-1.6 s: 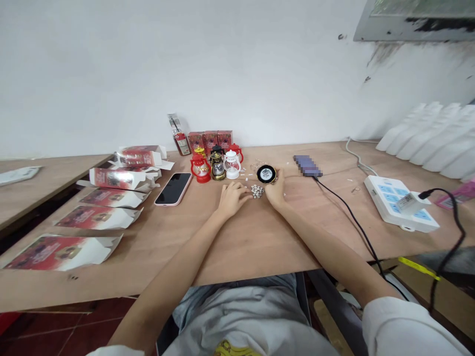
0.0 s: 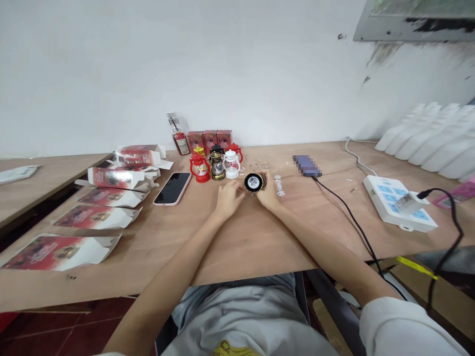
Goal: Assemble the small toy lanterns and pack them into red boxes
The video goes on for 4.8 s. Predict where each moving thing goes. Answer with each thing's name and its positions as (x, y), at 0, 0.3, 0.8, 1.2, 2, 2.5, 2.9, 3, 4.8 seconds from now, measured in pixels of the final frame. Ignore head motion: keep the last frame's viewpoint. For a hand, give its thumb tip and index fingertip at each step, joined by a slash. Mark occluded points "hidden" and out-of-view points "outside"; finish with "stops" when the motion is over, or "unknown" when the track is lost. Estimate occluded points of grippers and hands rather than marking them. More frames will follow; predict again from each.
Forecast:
black and gold toy lantern: (255, 183) (251, 186) (251, 187) (259, 179) (257, 179) (256, 182) (255, 183) (255, 183) (291, 164)
left hand: (244, 192)/(245, 192) (245, 182)/(245, 184) (249, 186)/(249, 186) (242, 187)/(243, 188) (243, 186)/(245, 186) (250, 182)/(253, 180) (252, 183)/(254, 184) (251, 183)/(253, 184) (278, 194)/(281, 193)
right hand: (254, 187)/(256, 174) (251, 189)/(251, 178) (249, 190)/(249, 179) (259, 184)/(261, 172) (256, 185)/(259, 173) (254, 186)/(256, 175) (254, 188)/(253, 176) (255, 187)/(253, 176) (286, 175)/(291, 161)

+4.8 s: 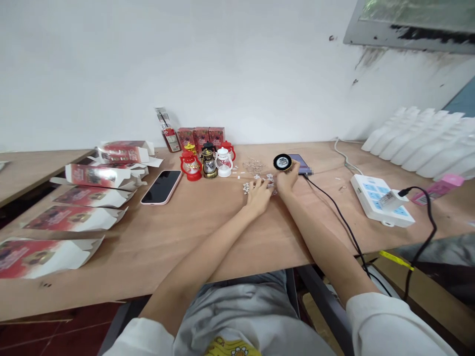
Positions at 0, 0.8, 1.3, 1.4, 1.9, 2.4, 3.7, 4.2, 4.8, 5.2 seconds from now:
black and gold toy lantern: (283, 163) (251, 179) (244, 186) (243, 186) (241, 189) (241, 188) (240, 189) stops
small white battery cover: hidden (231, 188) (234, 185) (237, 188) (238, 190) (238, 189) (238, 190) (238, 190) (239, 192) (238, 194)
left hand: (271, 193)/(274, 192) (233, 189)/(231, 188) (235, 189)/(233, 189) (236, 191)/(234, 190) (237, 191)/(236, 192) (238, 191)/(237, 194) (236, 191)/(233, 198) (237, 191)/(231, 197) (242, 193)/(231, 195) (242, 195)/(230, 195)
right hand: (279, 174)/(284, 160) (249, 184)/(254, 172) (241, 190)/(244, 177) (240, 191)/(243, 178) (238, 192)/(239, 180) (238, 191)/(240, 179) (237, 191)/(239, 181) (238, 193)/(238, 181) stops

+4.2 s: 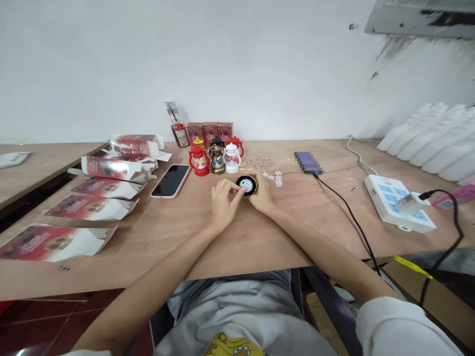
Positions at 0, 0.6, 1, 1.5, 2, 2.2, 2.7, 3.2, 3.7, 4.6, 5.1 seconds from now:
black and gold toy lantern: (247, 185) (247, 187) (247, 189) (247, 188) (246, 188) (246, 188) (247, 187) (273, 168) (267, 170) (257, 175) (250, 181)
small white battery cover: (246, 186) (247, 188) (246, 191) (247, 190) (246, 190) (246, 190) (247, 189) (272, 168) (265, 170) (256, 175) (249, 182)
left hand: (244, 188)/(239, 193) (250, 189)/(238, 191) (250, 191)/(237, 191) (245, 186)/(237, 191) (244, 187)/(236, 192) (244, 187)/(235, 192) (243, 185)/(237, 190) (243, 173)/(246, 177) (241, 173)/(241, 177) (242, 146)/(244, 149) (253, 173)/(254, 175)
right hand: (245, 189)/(246, 177) (244, 190)/(245, 178) (242, 190)/(244, 180) (244, 192)/(245, 179) (243, 192)/(244, 179) (244, 190)/(243, 179) (245, 189)/(245, 177) (273, 175)/(277, 163) (267, 177)/(270, 164) (251, 183)/(256, 169) (247, 188)/(248, 175)

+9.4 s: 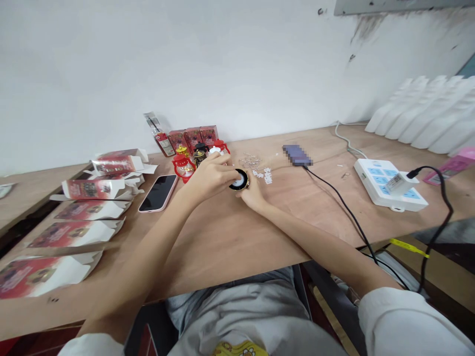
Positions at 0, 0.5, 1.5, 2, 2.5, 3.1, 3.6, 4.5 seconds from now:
black and gold toy lantern: (240, 180) (240, 180) (240, 180) (241, 180) (244, 176) (285, 153) stops
left hand: (237, 174)/(237, 180) (238, 173)/(237, 179) (239, 174)/(237, 177) (240, 175)/(240, 178) (238, 177)/(242, 178) (244, 168)/(247, 168) (249, 172)/(251, 173) (253, 158)/(255, 157)
right hand: (239, 191)/(237, 176) (239, 190)/(237, 176) (239, 191)/(238, 176) (238, 190)/(238, 176) (238, 187)/(243, 173) (279, 150)/(285, 149) (300, 144)/(285, 149) (296, 145)/(288, 148)

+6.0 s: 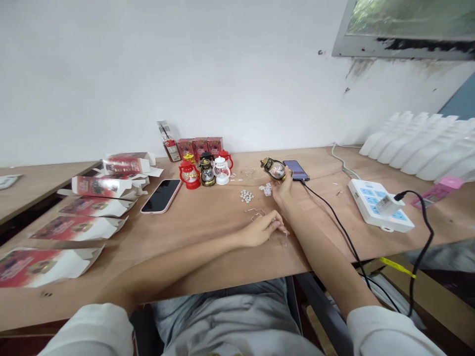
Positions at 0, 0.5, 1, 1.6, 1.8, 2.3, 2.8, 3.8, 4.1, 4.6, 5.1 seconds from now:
black and gold toy lantern: (275, 169) (244, 182) (224, 198) (226, 196) (225, 196) (226, 196) (227, 195) (228, 195) (227, 195) (223, 200) (223, 199)
thin silver bead chain: (283, 230) (191, 189) (199, 187) (203, 193) (202, 193) (199, 190) (201, 189) (208, 196) (208, 195) (203, 194) (203, 195)
left hand: (285, 222)/(281, 228) (199, 182)/(198, 191) (198, 183)/(200, 187) (203, 182)/(203, 189) (201, 182)/(202, 188) (191, 178)/(197, 182) (193, 176)/(191, 190) (200, 181)/(194, 194) (201, 184)/(194, 195) (199, 185)/(200, 201) (201, 185)/(197, 200)
right hand: (289, 165)/(284, 168) (251, 177)/(256, 175) (226, 198)/(236, 194) (231, 192)/(236, 192) (231, 191)/(236, 194) (231, 190)/(234, 192) (231, 190)/(234, 191) (233, 187)/(231, 192) (232, 188)/(231, 192) (229, 193)/(234, 195) (228, 193)/(232, 194)

